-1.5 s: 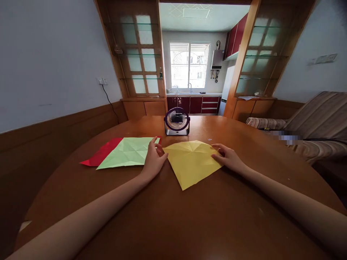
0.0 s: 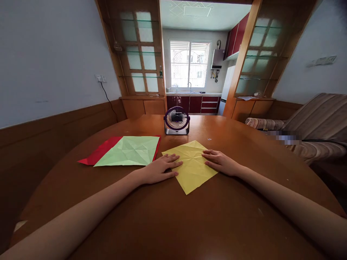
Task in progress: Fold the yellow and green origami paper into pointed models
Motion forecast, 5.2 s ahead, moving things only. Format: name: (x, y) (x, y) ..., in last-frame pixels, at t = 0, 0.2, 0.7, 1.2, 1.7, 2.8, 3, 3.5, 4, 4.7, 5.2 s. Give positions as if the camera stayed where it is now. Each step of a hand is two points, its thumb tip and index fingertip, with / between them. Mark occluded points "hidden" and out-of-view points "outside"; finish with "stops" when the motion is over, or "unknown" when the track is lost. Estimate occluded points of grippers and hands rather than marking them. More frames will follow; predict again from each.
left hand: (178, 175)/(185, 163) (177, 185)/(184, 168) (179, 180)/(185, 183) (179, 173)/(179, 174) (181, 176)/(182, 178) (183, 173)/(194, 169) (187, 170)/(193, 169) (187, 170)/(192, 169) (191, 172)/(192, 169) (185, 177)/(192, 166) (176, 179)/(187, 164)
right hand: (205, 163)/(199, 156) (207, 163)/(201, 156) (203, 174)/(194, 171) (206, 182)/(195, 169) (207, 171)/(208, 177) (201, 165)/(209, 170) (201, 165)/(208, 170) (201, 165)/(208, 170) (202, 165)/(201, 164) (201, 179)/(191, 179) (201, 180)/(192, 179)

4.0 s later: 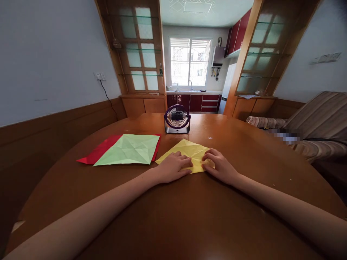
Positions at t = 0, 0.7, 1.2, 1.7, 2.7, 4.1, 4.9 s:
yellow origami paper: (189, 157) (188, 157) (189, 157) (189, 156) (190, 157) (201, 167) (200, 175)
left hand: (192, 171)/(193, 168) (186, 176)/(193, 166) (176, 179)/(188, 163) (187, 172)/(193, 167) (183, 177)/(190, 167) (181, 165)/(181, 168) (186, 166)/(189, 161)
right hand: (204, 164)/(203, 163) (202, 179)/(192, 178) (203, 179)/(193, 178) (202, 179)/(193, 177) (213, 173)/(218, 178) (212, 168)/(204, 164) (207, 156)/(206, 157)

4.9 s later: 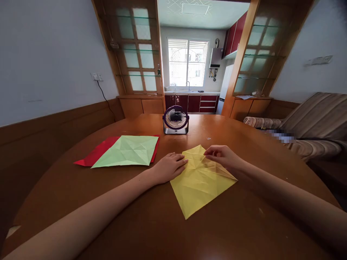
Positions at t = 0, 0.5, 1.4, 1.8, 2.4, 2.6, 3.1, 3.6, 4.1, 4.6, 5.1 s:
yellow origami paper: (199, 176) (192, 185) (192, 185) (192, 187) stops
right hand: (205, 157)/(204, 158) (200, 161)/(201, 152) (200, 160)/(206, 157) (203, 164)/(202, 164) (203, 170)/(197, 170) (203, 171)/(196, 171) (201, 176)/(194, 174) (201, 178)/(190, 175) (201, 178)/(190, 175) stops

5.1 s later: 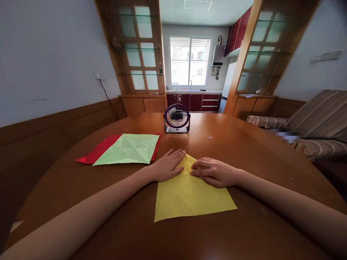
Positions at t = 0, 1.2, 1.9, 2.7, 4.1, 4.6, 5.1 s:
yellow origami paper: (192, 187) (186, 179) (186, 180) (187, 179) (185, 174) stops
left hand: (184, 168)/(187, 154) (183, 163)/(187, 157) (186, 169)/(192, 159) (186, 169)/(191, 160) (195, 155)/(194, 154) (194, 156)/(194, 155) (191, 150)/(188, 153)
right hand: (203, 178)/(190, 176) (199, 171)/(191, 165) (203, 170)/(193, 163) (213, 168)/(213, 172) unknown

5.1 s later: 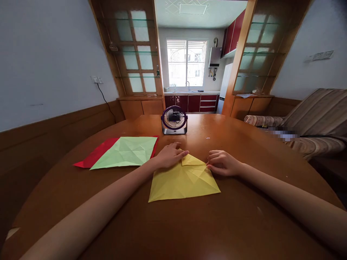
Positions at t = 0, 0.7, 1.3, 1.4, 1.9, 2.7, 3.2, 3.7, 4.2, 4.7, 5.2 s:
yellow origami paper: (183, 177) (183, 176) (183, 177) (183, 176) (183, 176) (188, 186) (188, 163) (181, 160) (181, 160) (182, 161) (183, 158)
left hand: (188, 151)/(186, 155) (189, 156)/(190, 156) (183, 147)/(187, 146) (180, 147)/(185, 147) (184, 160)/(189, 153) (177, 167)/(183, 161) (174, 169)/(168, 166) (179, 181)/(179, 170) (180, 183)/(184, 170) (178, 181)/(182, 169) (172, 168)/(175, 168)

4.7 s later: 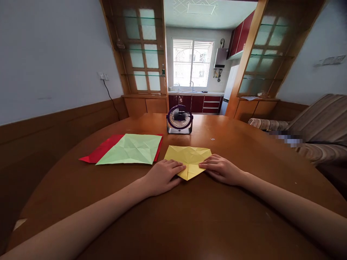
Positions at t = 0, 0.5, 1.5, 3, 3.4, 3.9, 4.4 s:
left hand: (183, 181)/(188, 169) (178, 167)/(180, 168) (173, 163)/(172, 160) (189, 158)/(187, 159) (192, 159)/(194, 154) (195, 165)/(195, 153) (196, 166)/(195, 152)
right hand: (207, 171)/(197, 169) (207, 167)/(204, 170) (207, 164)/(203, 159) (207, 164)/(203, 165) (208, 164)/(204, 166) (207, 173)/(195, 170) (215, 173)/(215, 176)

